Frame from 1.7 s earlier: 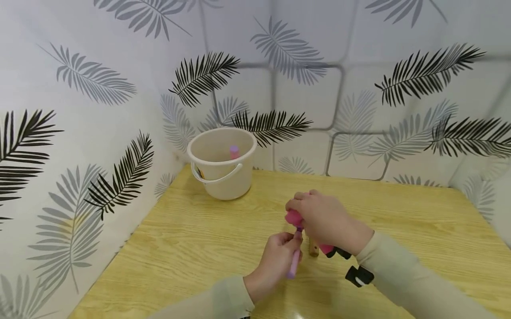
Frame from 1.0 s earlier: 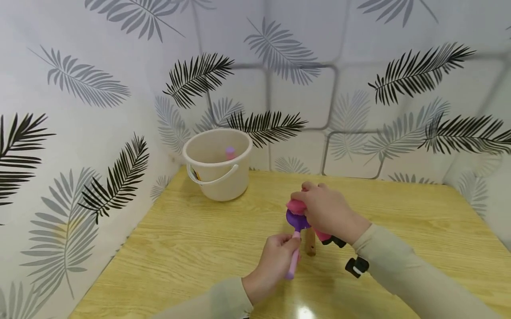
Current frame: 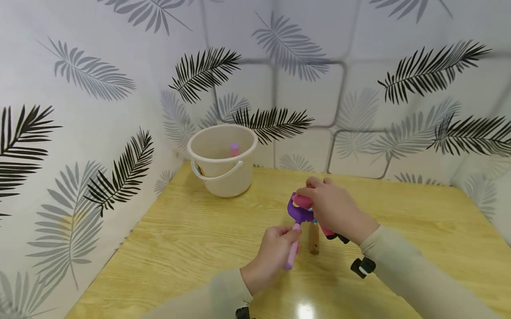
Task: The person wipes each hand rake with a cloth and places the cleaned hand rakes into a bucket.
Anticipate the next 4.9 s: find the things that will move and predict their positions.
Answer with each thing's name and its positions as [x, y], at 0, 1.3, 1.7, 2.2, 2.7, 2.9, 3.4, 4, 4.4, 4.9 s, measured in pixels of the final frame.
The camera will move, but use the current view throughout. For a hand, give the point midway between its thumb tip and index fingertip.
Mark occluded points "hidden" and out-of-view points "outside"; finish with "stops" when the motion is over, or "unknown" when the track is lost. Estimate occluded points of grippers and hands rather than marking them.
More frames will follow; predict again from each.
purple hand rake with pink handle: [297, 228] [294, 224] [296, 222] [298, 222] [304, 232] stops
pink cloth with black edge: [318, 217] [325, 233] [326, 230] [322, 238] [336, 226] [330, 220] [325, 208] [315, 226] [321, 224] [316, 229]
left hand: [299, 226] [298, 221] [299, 221] [303, 221] [306, 228] [305, 228] [307, 230] [305, 233] stops
right hand: [302, 197] [309, 207] [310, 204] [309, 213] [322, 205] [318, 214] [312, 203] [304, 214] [307, 212] [302, 213]

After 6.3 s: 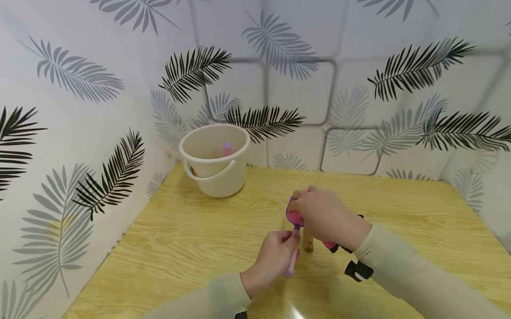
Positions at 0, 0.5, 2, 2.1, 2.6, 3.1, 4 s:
pink cloth with black edge: [313, 227] [309, 200] [315, 229] [315, 229] [317, 235] [324, 224] [323, 229]
left hand: [298, 233] [302, 236] [297, 228] [297, 227] [297, 223] stops
right hand: [298, 215] [291, 198] [299, 210] [299, 210] [301, 209] [310, 200] [306, 205]

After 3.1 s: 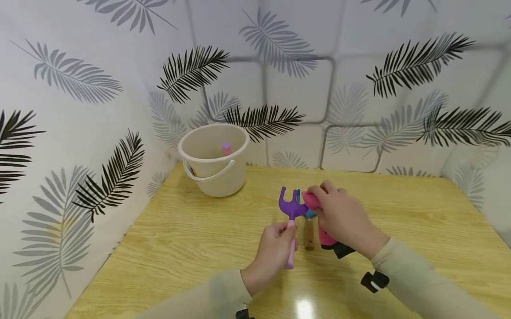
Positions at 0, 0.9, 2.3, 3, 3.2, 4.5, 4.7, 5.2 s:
purple hand rake with pink handle: [291, 222] [290, 223] [296, 228] [297, 229] [290, 258] [301, 231] [301, 227] [303, 225]
pink cloth with black edge: [324, 222] [322, 228] [316, 204] [307, 197] [319, 195] [301, 197] [300, 191] [304, 194]
left hand: [295, 221] [294, 219] [298, 230] [297, 233] [297, 232] [304, 227] stops
right hand: [309, 199] [305, 204] [293, 205] [285, 206] [285, 215] [290, 211] [289, 202] [294, 202]

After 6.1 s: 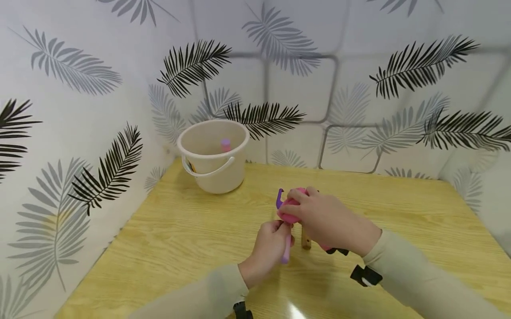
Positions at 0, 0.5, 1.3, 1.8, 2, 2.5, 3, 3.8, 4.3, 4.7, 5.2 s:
purple hand rake with pink handle: [288, 229] [287, 221] [284, 217] [289, 222] [287, 222] [293, 224] [292, 223] [291, 225] [285, 224] [289, 221] [290, 225]
pink cloth with black edge: [305, 217] [317, 224] [310, 227] [321, 213] [314, 225] [312, 206] [313, 197] [306, 197] [306, 226] [318, 213] [309, 205]
right hand: [293, 212] [298, 203] [298, 200] [305, 197] [298, 210] [294, 199] [295, 192] [288, 188] [289, 206] [301, 195] [290, 211]

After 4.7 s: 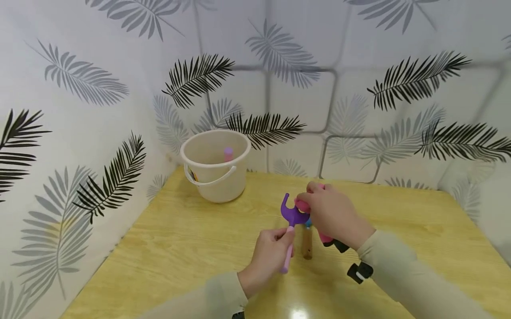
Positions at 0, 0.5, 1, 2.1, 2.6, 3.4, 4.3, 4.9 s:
purple hand rake with pink handle: [291, 229] [291, 233] [291, 263] [286, 227] [284, 225] [291, 246] [291, 234] [291, 232]
pink cloth with black edge: [319, 222] [309, 213] [316, 208] [313, 229] [306, 242] [311, 217] [306, 214] [305, 225]
left hand: [295, 225] [295, 233] [295, 241] [292, 226] [291, 224] [295, 237] [295, 235] [294, 231]
right hand: [302, 203] [291, 219] [283, 217] [302, 202] [293, 214] [288, 223] [291, 218] [296, 217]

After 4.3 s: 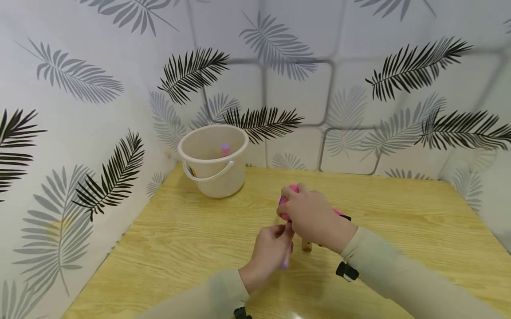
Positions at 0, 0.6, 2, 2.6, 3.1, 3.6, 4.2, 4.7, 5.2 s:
purple hand rake with pink handle: [289, 228] [289, 225] [262, 190] [214, 137] [219, 146] [225, 144] [232, 142] stops
pink cloth with black edge: [303, 207] [303, 218] [338, 211] [359, 234] [367, 246] [363, 243] [362, 246] [357, 248] [353, 243]
left hand: [293, 228] [292, 225] [262, 194] [214, 142] [219, 142] unknown
right hand: [288, 212] [293, 211] [321, 185] [337, 206] [341, 217] [340, 216] [338, 218] [334, 219] [330, 215]

